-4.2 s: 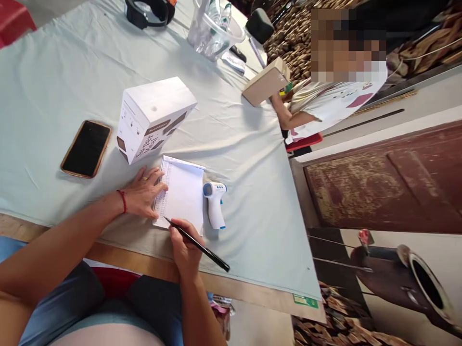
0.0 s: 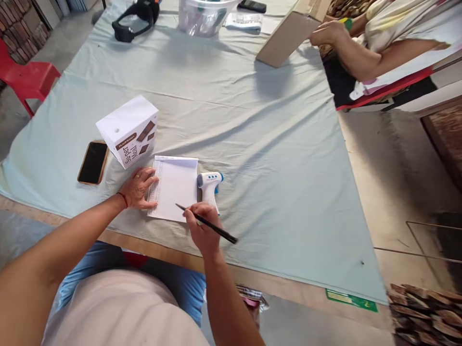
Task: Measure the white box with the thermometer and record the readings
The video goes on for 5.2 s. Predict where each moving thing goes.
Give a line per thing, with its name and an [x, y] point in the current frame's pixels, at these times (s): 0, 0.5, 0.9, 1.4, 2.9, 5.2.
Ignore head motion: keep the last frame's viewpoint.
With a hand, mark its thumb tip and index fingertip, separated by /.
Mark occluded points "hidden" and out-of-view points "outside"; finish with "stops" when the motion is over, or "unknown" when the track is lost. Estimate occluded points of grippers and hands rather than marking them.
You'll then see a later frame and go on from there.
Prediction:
white Super Meal box: [130, 131] [130, 131] [130, 131] [130, 131] [121, 136] hidden
white and blue infrared thermometer: [209, 188] [209, 188] [209, 188] [209, 188] [209, 188] [140, 189]
black pen: [206, 223] [182, 234] [180, 234] [192, 240] [171, 222] [166, 189]
left hand: [155, 205]/[157, 182] [155, 209]/[159, 183] [156, 209]/[159, 183] [156, 207]/[158, 182] [127, 168]/[107, 154] unknown
right hand: [184, 210]/[185, 212] [167, 221]/[167, 225] [166, 221]/[166, 226] [181, 222]/[182, 219] [166, 210]/[165, 202] [142, 194]/[145, 200]

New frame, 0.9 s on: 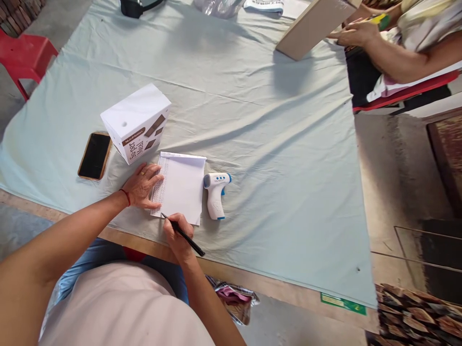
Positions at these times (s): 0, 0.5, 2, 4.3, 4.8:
white Super Meal box: [137, 123] [137, 123] [126, 128] hidden hidden
white and blue infrared thermometer: [216, 192] [216, 192] [216, 192] [144, 188] [138, 194]
black pen: [183, 235] [197, 243] [174, 221] [173, 189] [173, 189]
left hand: [158, 206]/[163, 180] [158, 205]/[162, 179] [130, 162]/[109, 146] unknown
right hand: [168, 221]/[168, 226] [185, 222]/[186, 219] [168, 208]/[168, 200] [145, 192]/[147, 198] [140, 196]/[142, 199]

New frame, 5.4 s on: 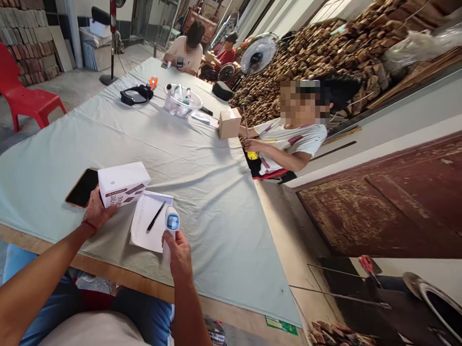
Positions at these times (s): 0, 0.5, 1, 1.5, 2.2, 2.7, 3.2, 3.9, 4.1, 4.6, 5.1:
white and blue infrared thermometer: [171, 225] [188, 228] [188, 234] stops
black pen: [156, 217] [156, 217] [153, 222] [158, 261] [152, 257] [150, 257] [153, 257] [158, 258] [156, 257] [153, 256] [152, 256]
left hand: [118, 204]/[105, 188] [117, 203]/[102, 185] [125, 217]/[101, 197] [133, 238]/[115, 205] stops
right hand: [166, 231]/[164, 231] [182, 227]/[189, 221] [165, 222]/[161, 221] [145, 249]/[145, 248] [141, 249]/[140, 254] [141, 249]/[140, 254] [143, 248]/[142, 253] [147, 248]/[145, 252] [145, 248]/[143, 253] stops

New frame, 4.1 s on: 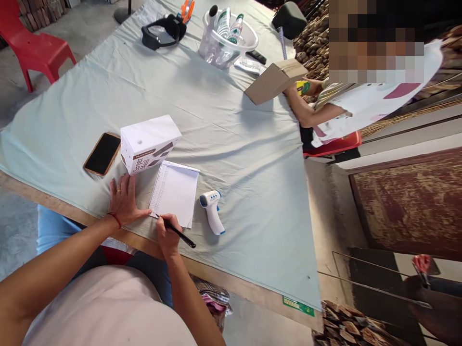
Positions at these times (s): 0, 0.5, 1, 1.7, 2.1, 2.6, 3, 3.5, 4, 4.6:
white and blue infrared thermometer: [212, 209] [212, 209] [212, 209] [212, 209] [212, 209] [212, 209] [212, 209] [210, 204] [188, 186] [160, 170]
black pen: [176, 231] [173, 230] [172, 230] [173, 230] [176, 231] [175, 232] [176, 234] [179, 184] stops
right hand: [162, 218]/[160, 222] [160, 218]/[158, 221] [159, 218]/[158, 223] [161, 218]/[159, 223] [163, 219]/[161, 223] [163, 219]/[161, 224] [170, 214]/[169, 208] [199, 192]/[205, 180] [176, 191]/[171, 187] [149, 177]/[149, 187]

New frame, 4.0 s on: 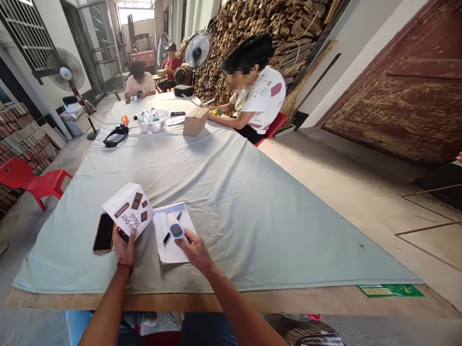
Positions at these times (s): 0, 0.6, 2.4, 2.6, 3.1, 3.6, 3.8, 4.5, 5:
white and blue infrared thermometer: [177, 230] [151, 227] [218, 226] [225, 234] stops
black pen: [170, 233] [170, 233] [170, 233] [169, 236] [186, 252] [182, 280] stops
right hand: [175, 237]/[173, 235] [149, 236]/[156, 244] [211, 233]/[216, 224] [185, 235]/[178, 226] [188, 246]/[189, 246] [180, 269]/[180, 270] [180, 272]/[180, 275] stops

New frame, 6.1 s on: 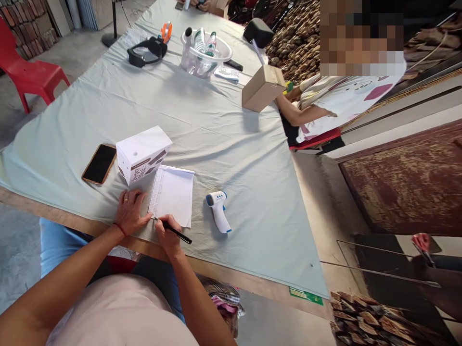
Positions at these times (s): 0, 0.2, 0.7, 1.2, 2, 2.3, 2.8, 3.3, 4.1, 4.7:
black pen: [173, 231] [173, 231] [175, 231] [175, 231] [168, 214] [179, 212] [181, 216] [180, 213] [186, 218] [171, 236]
white paper notepad: [171, 195] [171, 195] [171, 195] [171, 195] [171, 195] [171, 195] [176, 187] [179, 188] [187, 184] [183, 193]
left hand: [149, 212]/[146, 195] [149, 212]/[146, 195] [148, 212]/[145, 195] [147, 211]/[146, 195] [136, 199]/[134, 187] [129, 184]/[112, 171] [156, 203]/[144, 186] [159, 185]/[152, 185] [170, 180]/[168, 171] [165, 197]/[156, 199]
right hand: [160, 220]/[159, 223] [160, 221]/[158, 224] [162, 221]/[160, 224] [162, 221]/[160, 224] [170, 206]/[175, 192] [181, 203]/[183, 193] [183, 203]/[185, 193] [182, 203]/[185, 192] [176, 206]/[194, 194] [168, 216]/[165, 210]

